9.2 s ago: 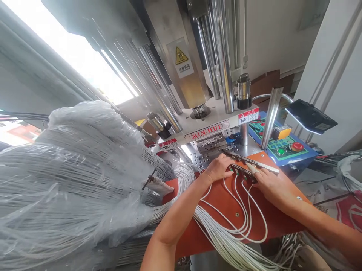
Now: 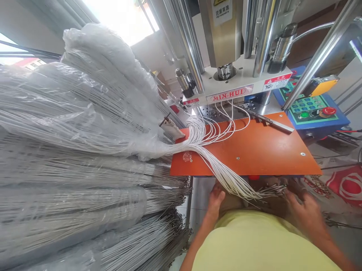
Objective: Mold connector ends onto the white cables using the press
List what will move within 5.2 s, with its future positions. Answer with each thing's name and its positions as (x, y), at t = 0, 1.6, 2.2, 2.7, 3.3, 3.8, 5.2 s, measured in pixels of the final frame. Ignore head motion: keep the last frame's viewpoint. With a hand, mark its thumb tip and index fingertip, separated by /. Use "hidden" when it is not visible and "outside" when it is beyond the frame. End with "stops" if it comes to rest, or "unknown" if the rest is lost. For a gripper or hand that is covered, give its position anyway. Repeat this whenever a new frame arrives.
metal connector fixture bar: (270, 121) (270, 121) (270, 121) (270, 121) (270, 121) (265, 122) (271, 132)
bunch of four white cables: hidden (253, 180) (251, 158) (258, 154) (252, 159) (242, 156) (256, 160)
left hand: (227, 192)/(227, 182) (254, 193)/(242, 163) (256, 159)/(264, 165) (277, 145)/(272, 151) (268, 139)/(264, 146) (253, 135)/(252, 138) (268, 150)/(273, 148)
right hand: (282, 188)/(286, 182) (265, 174)/(269, 176) (265, 126)/(248, 125) unknown

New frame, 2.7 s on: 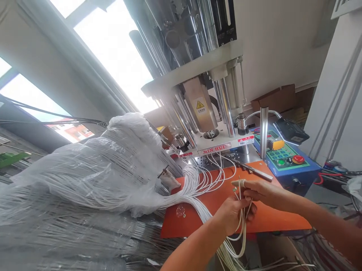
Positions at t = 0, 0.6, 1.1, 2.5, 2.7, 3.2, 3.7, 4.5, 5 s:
metal connector fixture bar: (254, 171) (254, 171) (251, 172) (254, 183) stops
bunch of four white cables: (242, 207) (239, 213) (233, 209) (247, 215) (247, 215) (247, 216) (242, 213) stops
left hand: (252, 198)/(255, 203) (247, 191)/(249, 198) (238, 186)/(240, 189) (256, 202)/(260, 199) (255, 201)/(259, 198) (255, 200)/(258, 198) (246, 185)/(247, 185) unknown

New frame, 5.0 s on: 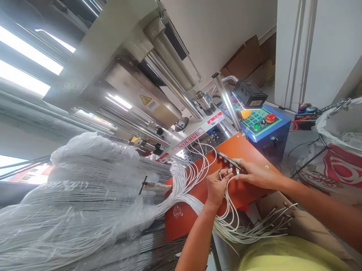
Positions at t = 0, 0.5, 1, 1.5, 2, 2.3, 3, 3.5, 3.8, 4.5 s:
left hand: (232, 174)/(232, 171) (230, 173)/(233, 172) (229, 173)/(233, 174) (230, 170)/(232, 170) (216, 163)/(215, 158) (222, 166)/(223, 165) (225, 166)/(228, 164) (209, 163)/(207, 156) (209, 164)/(210, 162) (222, 163)/(222, 162)

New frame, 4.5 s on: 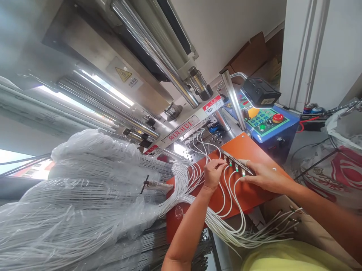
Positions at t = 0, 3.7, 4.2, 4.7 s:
metal connector fixture bar: hidden hidden (204, 133) (225, 137)
metal connector fixture bar: (239, 163) (224, 173) stops
bunch of four white cables: (200, 148) (206, 151) (193, 165) (170, 171)
bunch of four white cables: (230, 194) (220, 185) stops
left hand: (226, 164)/(226, 163) (197, 140)/(201, 144) (182, 156)/(185, 161) (149, 159)/(152, 163)
right hand: (241, 179)/(237, 169) (191, 128)/(191, 124) (203, 133)/(207, 133) (239, 134)/(246, 134)

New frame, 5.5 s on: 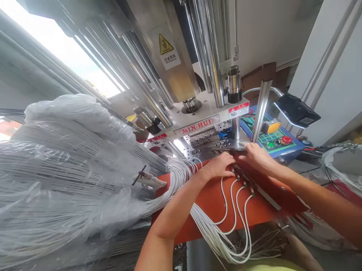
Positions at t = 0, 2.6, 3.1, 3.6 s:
bunch of four white cables: (235, 203) (208, 162) stops
left hand: (236, 175)/(239, 166) (190, 138)/(193, 139) (190, 138)/(193, 136) (194, 141)/(193, 134)

